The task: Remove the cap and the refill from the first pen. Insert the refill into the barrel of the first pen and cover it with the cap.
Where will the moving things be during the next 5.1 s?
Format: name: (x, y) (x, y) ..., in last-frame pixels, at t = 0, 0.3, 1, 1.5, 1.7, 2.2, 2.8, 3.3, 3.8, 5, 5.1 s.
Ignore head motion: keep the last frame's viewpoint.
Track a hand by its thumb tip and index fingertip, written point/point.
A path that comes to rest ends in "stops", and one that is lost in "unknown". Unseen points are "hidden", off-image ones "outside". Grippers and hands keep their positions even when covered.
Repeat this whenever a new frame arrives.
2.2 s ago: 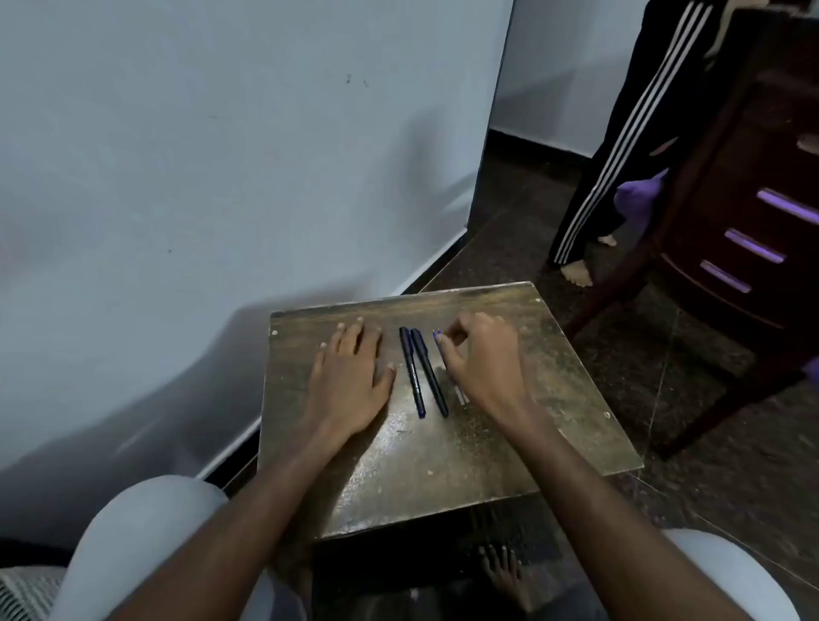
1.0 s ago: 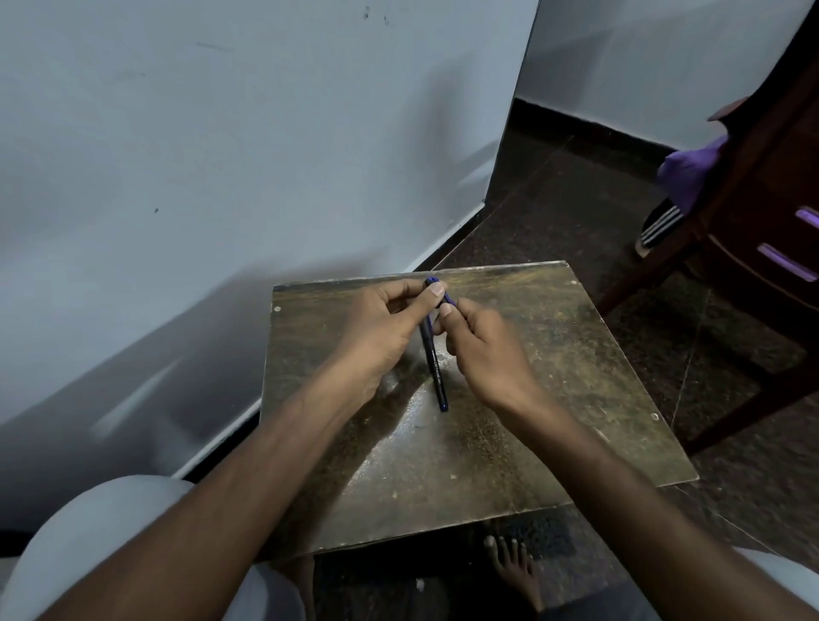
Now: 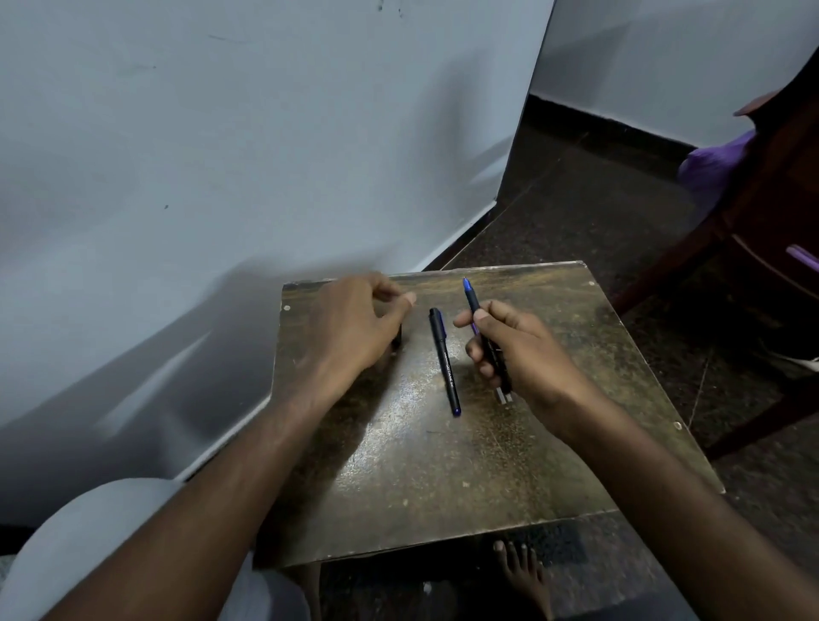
black pen barrel: (494, 355) (468, 350) (460, 361) (464, 354) (467, 353) (458, 358) (458, 368) (470, 379) (476, 369) (487, 373) (488, 372)
blue-tipped pen grip section: (471, 294) (454, 288) (450, 306) (450, 297) (449, 296) (443, 298) (430, 277) (388, 263) (376, 342) (389, 344) (389, 344)
blue ink refill: hidden hidden hidden hidden hidden hidden (440, 321) (436, 320) (449, 318) (366, 359) (370, 361)
left hand: (414, 294)/(402, 301) (448, 278)/(475, 282) (444, 284)/(455, 284) (444, 275)/(456, 272) (442, 275)/(452, 273) (442, 271)/(447, 277) (447, 285)/(434, 282) (397, 260)/(390, 264) (387, 332)/(360, 337) (375, 323)/(362, 339) (380, 319)/(362, 342)
right hand: (481, 313)/(457, 326) (459, 313)/(429, 328) (441, 338)/(444, 340) (454, 326)/(452, 333) (455, 314)/(441, 324) (452, 323)/(437, 336) (436, 342)/(440, 327) (447, 350)/(444, 334) (453, 341)/(453, 326) (462, 339)/(463, 329) (464, 336)/(465, 327)

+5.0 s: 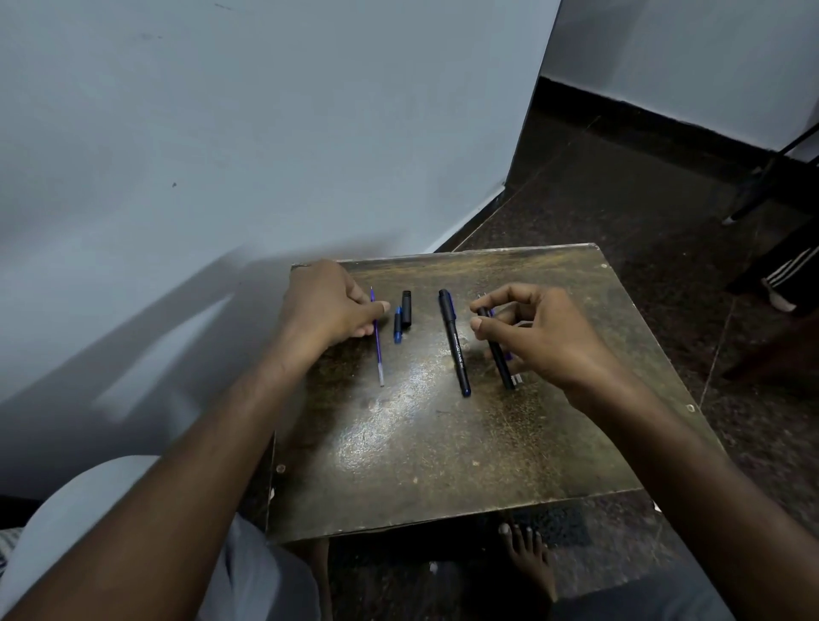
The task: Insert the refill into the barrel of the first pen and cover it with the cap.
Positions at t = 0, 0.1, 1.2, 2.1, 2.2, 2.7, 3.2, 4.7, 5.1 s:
black pen barrel: (499, 352) (500, 351) (425, 265) (449, 294) (456, 299) (467, 308) (451, 290) (437, 299) (436, 298)
blue-tipped pen grip section: (397, 325) (397, 325) (397, 325) hidden hidden hidden hidden (500, 220) (502, 214)
blue ink refill: (377, 337) (381, 339) (395, 369) stops
blue ink refill: hidden hidden (505, 338) (521, 303) (522, 271) (542, 237) (474, 227) (465, 259) (465, 258)
left hand: (384, 304)/(371, 320) (389, 300)/(371, 323) (431, 266)/(423, 266) (458, 300)/(451, 296) (465, 304)/(457, 299) (473, 318)/(470, 309) (460, 298)/(461, 283) (441, 308)/(444, 296) (440, 309)/(442, 294)
right hand: (473, 319)/(474, 309) (475, 316)/(477, 306) (506, 334)/(510, 337) (518, 294)/(518, 312) (517, 268)/(525, 260) (532, 237)/(531, 239) (485, 254)/(480, 250) (481, 236)/(510, 203) (483, 234)/(512, 196)

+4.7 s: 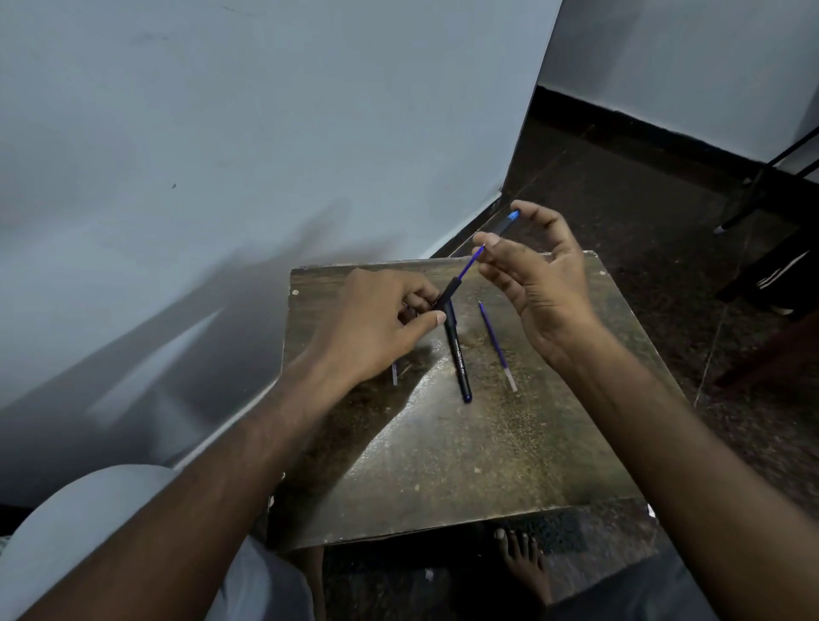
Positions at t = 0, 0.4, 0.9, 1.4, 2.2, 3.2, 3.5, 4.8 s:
blue-tipped pen grip section: (503, 227) (506, 222) (468, 255) (477, 262) (466, 254) (468, 261) (464, 265) (460, 266)
right hand: (484, 243)/(513, 210) (486, 241)/(515, 204) (472, 250)/(474, 237) (475, 244)/(475, 252) (483, 237)/(465, 235) (480, 239)/(464, 236) (469, 240)/(464, 249) (491, 232)/(507, 214)

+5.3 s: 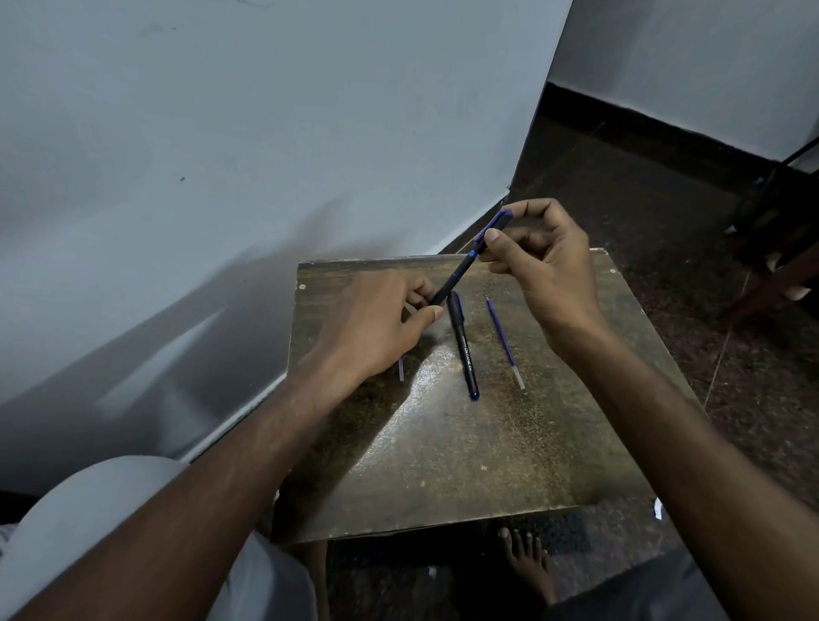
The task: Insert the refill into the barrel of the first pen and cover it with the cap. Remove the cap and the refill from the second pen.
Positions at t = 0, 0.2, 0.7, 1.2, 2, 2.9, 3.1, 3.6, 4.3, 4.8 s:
black pen barrel: (436, 302) (438, 298) (436, 296) (387, 288) (380, 294) (425, 361) stops
dark pen cap with blue clip: (494, 228) (479, 238) (472, 242) (391, 224) (378, 246) (435, 308) (425, 313) stops
blue ink refill: (401, 369) (401, 369) (401, 369) (401, 369) (418, 327) (598, 326) (597, 329) (603, 324) stops
black pen barrel: (467, 361) (467, 361) (467, 361) (467, 361) (467, 361) (467, 361) (467, 361) (467, 360) (476, 330) (465, 305)
dark pen cap with blue clip: (456, 309) (456, 309) (456, 309) (456, 309) (456, 309) (456, 309) (456, 309) (461, 308) (445, 261) (444, 265)
left hand: (440, 306)/(443, 303) (444, 302)/(446, 298) (445, 300)/(437, 301) (401, 280)/(385, 284) (383, 275)/(371, 303) (445, 357)/(410, 376) (446, 341)/(406, 367) (429, 289)/(410, 304) (443, 262)/(447, 267) (448, 265)/(453, 272)
right hand: (493, 235)/(505, 217) (475, 246)/(493, 222) (466, 247)/(489, 240) (441, 280)/(451, 259) (422, 336)/(444, 347) (590, 333)/(608, 349) (585, 322)/(609, 341) (457, 314)/(483, 334) (460, 289)/(444, 313) (458, 286)/(455, 326)

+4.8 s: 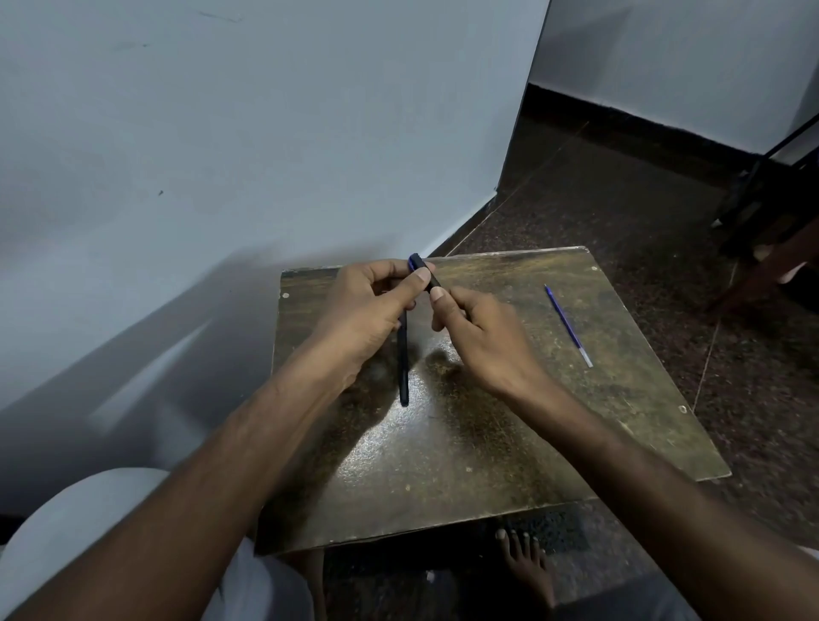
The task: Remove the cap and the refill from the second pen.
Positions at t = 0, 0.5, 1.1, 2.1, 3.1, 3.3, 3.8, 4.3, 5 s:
black pen barrel: (444, 307) (476, 342) (451, 330) (447, 337) (455, 344) (452, 348) (464, 343) (463, 352) (462, 351)
dark pen cap with blue clip: (420, 269) (373, 316) hidden hidden hidden hidden hidden (368, 319) (368, 319)
blue-tipped pen grip section: hidden (450, 295) (428, 271) (432, 277) (436, 280) (438, 283) (447, 272) (388, 241) (369, 361)
left hand: (426, 269)/(431, 276) (372, 309)/(366, 317) (421, 258)/(445, 266) (430, 261)/(447, 265) (432, 263)/(445, 266) (439, 265)/(444, 271) (436, 265)/(455, 267) (391, 231)/(390, 242) (394, 353)/(360, 365)
right hand: (437, 289)/(435, 329) (470, 308)/(452, 336) (438, 299)/(411, 314) (449, 311)/(426, 312) (437, 320)/(446, 317) (427, 334)/(434, 328) (437, 320)/(450, 323) (434, 338)/(434, 314) (434, 332)/(436, 312)

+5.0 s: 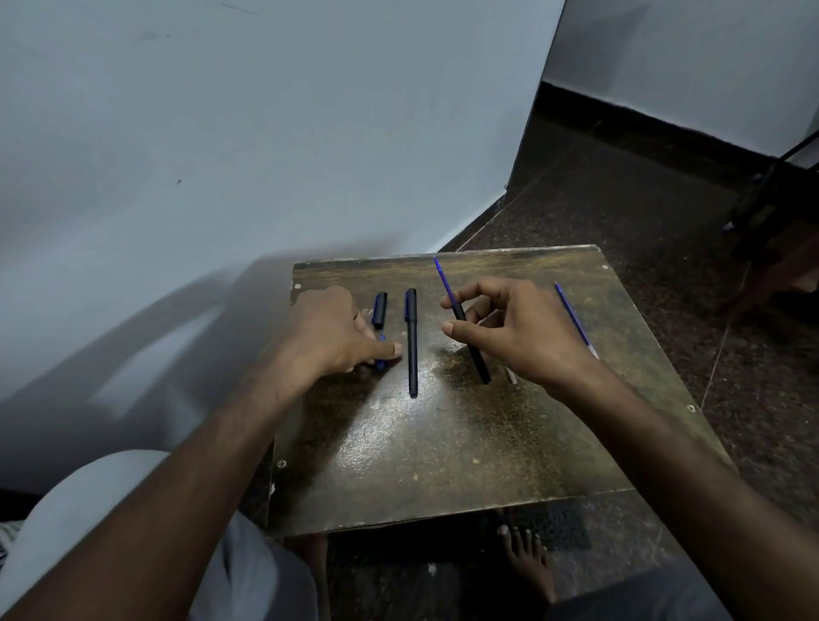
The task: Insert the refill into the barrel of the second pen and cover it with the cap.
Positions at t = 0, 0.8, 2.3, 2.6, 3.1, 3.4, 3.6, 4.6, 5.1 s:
black pen barrel: (472, 344) (464, 358) (465, 310) (458, 301) (463, 307) (460, 305) (460, 306) (465, 316) (464, 316)
blue ink refill: (447, 284) (423, 267) (499, 253) (568, 260) (587, 318) (573, 298) (564, 285) hidden hidden
blue ink refill: (512, 375) (512, 375) (512, 375) (512, 375) (512, 375) (512, 375) (506, 338) (542, 216) (529, 227)
left hand: (404, 345)/(370, 357) (411, 236)/(409, 244) (480, 298)/(453, 270) (469, 290)/(454, 285) (473, 296)/(459, 290) (469, 293)/(457, 288) (471, 296)/(457, 290) (478, 312)/(471, 304) (478, 311)/(472, 303)
right hand: (444, 325)/(447, 306) (438, 339)/(439, 319) (501, 250)/(484, 269) (567, 254)/(565, 261) (582, 306)/(586, 316) (526, 308)/(540, 318) (487, 340)/(513, 352) (526, 222)/(522, 220) (523, 226)/(518, 223)

